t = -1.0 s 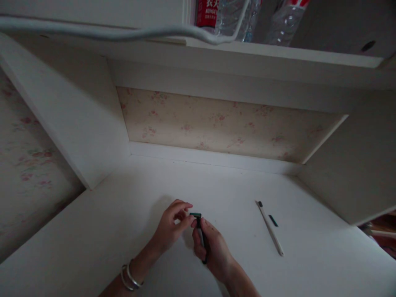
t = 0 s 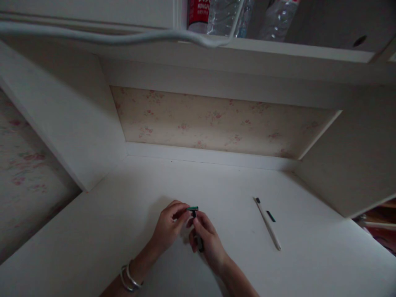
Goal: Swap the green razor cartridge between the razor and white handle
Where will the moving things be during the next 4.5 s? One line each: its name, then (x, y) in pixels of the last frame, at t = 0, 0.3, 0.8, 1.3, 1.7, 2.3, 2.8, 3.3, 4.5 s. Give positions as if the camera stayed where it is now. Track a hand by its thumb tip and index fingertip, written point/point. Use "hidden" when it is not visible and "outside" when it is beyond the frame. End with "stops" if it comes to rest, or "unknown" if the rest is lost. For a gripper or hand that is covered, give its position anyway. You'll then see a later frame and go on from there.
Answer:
razor with green head and gray-black handle: (196, 226) (194, 218) (226, 204) (255, 209) (253, 209) (255, 215) (255, 215) (255, 215) (251, 207)
left hand: (190, 212)/(192, 211) (187, 209)/(189, 207) (190, 211)/(190, 202) (192, 215)/(193, 206) (193, 216)/(193, 207) (193, 219)/(196, 225) (186, 223)/(194, 222) (185, 224)/(194, 224) (195, 221)/(191, 230)
right hand: (196, 217)/(192, 218) (193, 221)/(189, 219) (227, 209)/(225, 207) (256, 212)/(255, 216) (256, 213)/(256, 218) (197, 214)/(195, 224) (191, 218)/(186, 222) (190, 218)/(186, 224) (248, 209)/(250, 209)

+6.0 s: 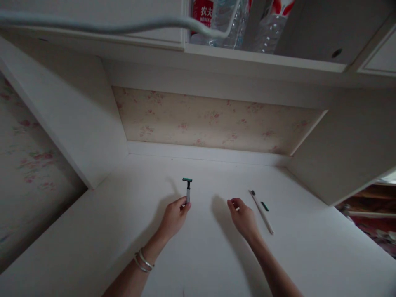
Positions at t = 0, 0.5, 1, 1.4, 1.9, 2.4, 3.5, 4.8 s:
razor with green head and gray-black handle: (188, 195) (180, 192) (179, 191) (159, 185) (141, 188) stops
white toothbrush-like handle with dark tip: (262, 213) (262, 209) (225, 204) (191, 199) (160, 188) (149, 189) stops
left hand: (190, 204)/(191, 206) (180, 199)/(180, 197) (179, 199)/(180, 197) (160, 195)/(160, 198) (141, 196)/(140, 200) (138, 194)/(138, 198) (147, 202)/(147, 199) (144, 201)/(143, 200)
right hand: (229, 201)/(229, 204) (265, 212)/(266, 218) unknown

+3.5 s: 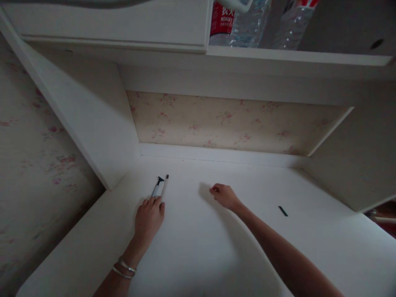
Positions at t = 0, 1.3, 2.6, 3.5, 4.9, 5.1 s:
small green razor cartridge: (283, 211) (286, 213) (169, 188) stops
left hand: (162, 204)/(162, 201) (160, 203)/(158, 202) (156, 204)/(156, 204) (218, 211)/(215, 226) stops
right hand: (211, 190)/(212, 194) (294, 218)/(284, 209) (167, 191)/(169, 187) (214, 216)/(211, 230) (212, 219)/(210, 233) (212, 219)/(210, 233)

